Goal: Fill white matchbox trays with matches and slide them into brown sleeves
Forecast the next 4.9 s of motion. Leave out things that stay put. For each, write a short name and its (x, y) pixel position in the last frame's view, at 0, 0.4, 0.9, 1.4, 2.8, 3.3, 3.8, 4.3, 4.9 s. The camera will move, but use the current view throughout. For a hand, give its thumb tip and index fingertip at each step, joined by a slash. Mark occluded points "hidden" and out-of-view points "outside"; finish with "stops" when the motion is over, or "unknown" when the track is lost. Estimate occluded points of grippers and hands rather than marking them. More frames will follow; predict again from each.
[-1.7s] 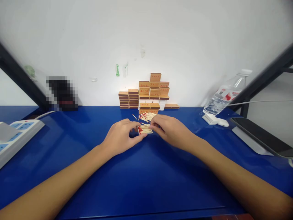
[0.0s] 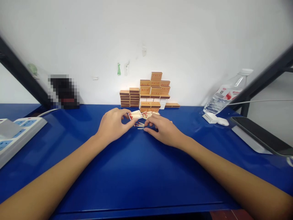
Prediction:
white matchbox tray full of matches: (136, 116) (137, 117) (141, 123) (142, 122) (140, 123) (144, 128) stops
left hand: (136, 119)/(132, 116) (137, 121)/(133, 118) (142, 127)/(139, 123) (142, 127)/(140, 121) (141, 127)/(138, 124) (145, 132)/(142, 127) stops
right hand: (147, 128)/(147, 128) (143, 132)/(144, 131) (151, 116)/(147, 118) (146, 118)/(146, 119) (154, 119)/(156, 122) (149, 125)/(149, 127) (147, 125)/(149, 127) (151, 122)/(150, 125) (152, 125)/(152, 126)

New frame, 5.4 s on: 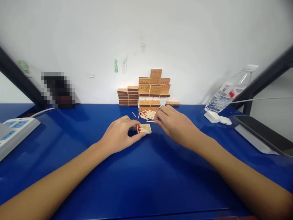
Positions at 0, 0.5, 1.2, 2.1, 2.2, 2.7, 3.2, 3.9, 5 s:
right hand: (156, 120)/(156, 123) (150, 127)/(148, 130) (148, 130)/(147, 133) (150, 128)/(150, 129) (150, 128)/(150, 129) (150, 128)/(151, 131) (150, 127)/(150, 130) stops

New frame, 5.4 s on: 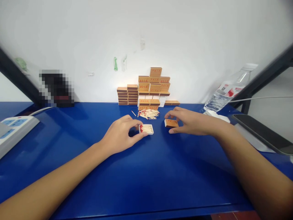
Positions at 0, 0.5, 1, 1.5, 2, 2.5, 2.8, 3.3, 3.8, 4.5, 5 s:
white matchbox tray full of matches: (146, 129) (145, 126) (145, 124) (142, 124) hidden hidden hidden hidden hidden hidden hidden
brown matchbox sleeve: (172, 123) (159, 124) (158, 123) (152, 124) (144, 126) (141, 122) (133, 116) (117, 83) (122, 85) stops
left hand: (146, 133)/(144, 127) (146, 131)/(143, 123) (145, 129)/(143, 121) (145, 131)/(143, 121) (145, 130)/(145, 116) (149, 130)/(145, 114) (140, 122)/(131, 113) (125, 86)/(112, 86) (125, 85)/(114, 87) (129, 112)/(127, 114) (138, 119)/(133, 124)
right hand: (169, 130)/(167, 120) (158, 131)/(156, 124) (157, 130)/(154, 122) (152, 130)/(148, 122) (147, 132)/(135, 118) (148, 132)/(134, 114) (151, 124)/(143, 108) (155, 120)/(153, 118) (157, 117)/(157, 117) (187, 102)/(186, 104) (204, 113)/(212, 115)

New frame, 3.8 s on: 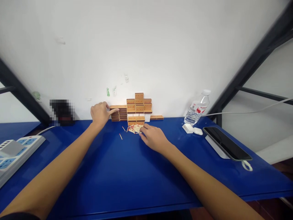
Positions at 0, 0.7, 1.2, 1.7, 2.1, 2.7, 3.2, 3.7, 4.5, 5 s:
white matchbox tray: (188, 127) (188, 127) (188, 127) (188, 127) (188, 127) (181, 125) (136, 150) (134, 148) stops
small bunch of red-tipped matches: hidden hidden hidden hidden hidden hidden hidden (139, 134) (143, 139) (143, 139)
left hand: (117, 107)/(108, 109) (118, 130)/(117, 132) (125, 136)/(121, 140) (125, 136)/(120, 141) (125, 137)/(121, 143) (126, 138)/(122, 144) (134, 156)/(133, 145) (134, 153)/(134, 147) stops
right hand: (141, 133)/(142, 133) (168, 118)/(168, 120) (183, 127)/(190, 129) unknown

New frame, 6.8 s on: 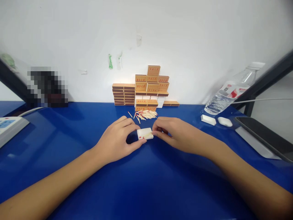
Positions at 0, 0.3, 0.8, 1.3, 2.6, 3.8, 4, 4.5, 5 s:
white matchbox tray: (145, 134) (145, 134) (138, 119) (137, 119) (138, 123) (142, 126) (142, 127) (146, 137) (146, 137)
small bunch of red-tipped matches: (146, 136) (146, 135) (144, 134) (140, 134) hidden (143, 127) (143, 129) (146, 140) (146, 140)
pair of red-tipped matches: hidden hidden hidden hidden hidden hidden (161, 129) (159, 121) (158, 125)
left hand: (145, 139)/(141, 133) (145, 139)/(141, 133) (139, 125)/(134, 120) (137, 123)/(132, 120) (139, 126)/(134, 122) (143, 131)/(139, 125) (144, 132)/(139, 125) (146, 143)/(144, 136) (146, 143)/(144, 135)
right hand: (154, 132)/(158, 137) (155, 133)/(157, 137) (152, 127)/(152, 129) (144, 133)/(145, 135) (146, 139)/(149, 142) (149, 122)/(149, 122) (158, 116)/(159, 119) (159, 124)/(164, 129) (158, 125)/(164, 130)

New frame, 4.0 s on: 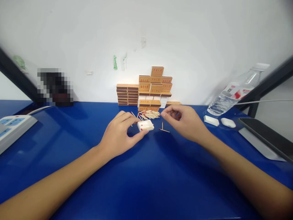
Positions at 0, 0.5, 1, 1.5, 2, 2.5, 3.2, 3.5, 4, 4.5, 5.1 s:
white matchbox tray: (146, 126) (150, 136) (149, 136) (150, 136) (159, 158) (158, 157) (148, 137) (148, 137) (149, 139) stops
small bunch of red-tipped matches: (146, 128) (150, 139) (149, 139) (149, 139) hidden hidden hidden hidden hidden hidden hidden
pair of red-tipped matches: (164, 129) (162, 121) (161, 125) (149, 135) hidden hidden hidden hidden hidden hidden hidden
few red-tipped matches: hidden (134, 115) (134, 115) (134, 115) (134, 115) (131, 113) (146, 117) (148, 136) (148, 140) (148, 141) (150, 142)
left hand: (147, 131)/(143, 125) (149, 142)/(147, 135) (149, 142)/(148, 135) (150, 143)/(146, 135) (158, 168)/(154, 154) (157, 166)/(151, 154) (148, 144)/(143, 139) (147, 143)/(143, 138) (148, 145)/(144, 138) stops
right hand: (161, 116)/(162, 118) (162, 124)/(167, 129) (160, 125)/(166, 130) (152, 129)/(153, 132) (139, 117)/(143, 117) (132, 112)/(136, 115) (145, 119)/(149, 124) (153, 134)/(152, 137) (151, 137)/(151, 139) (149, 137)/(154, 145) (142, 116)/(146, 116)

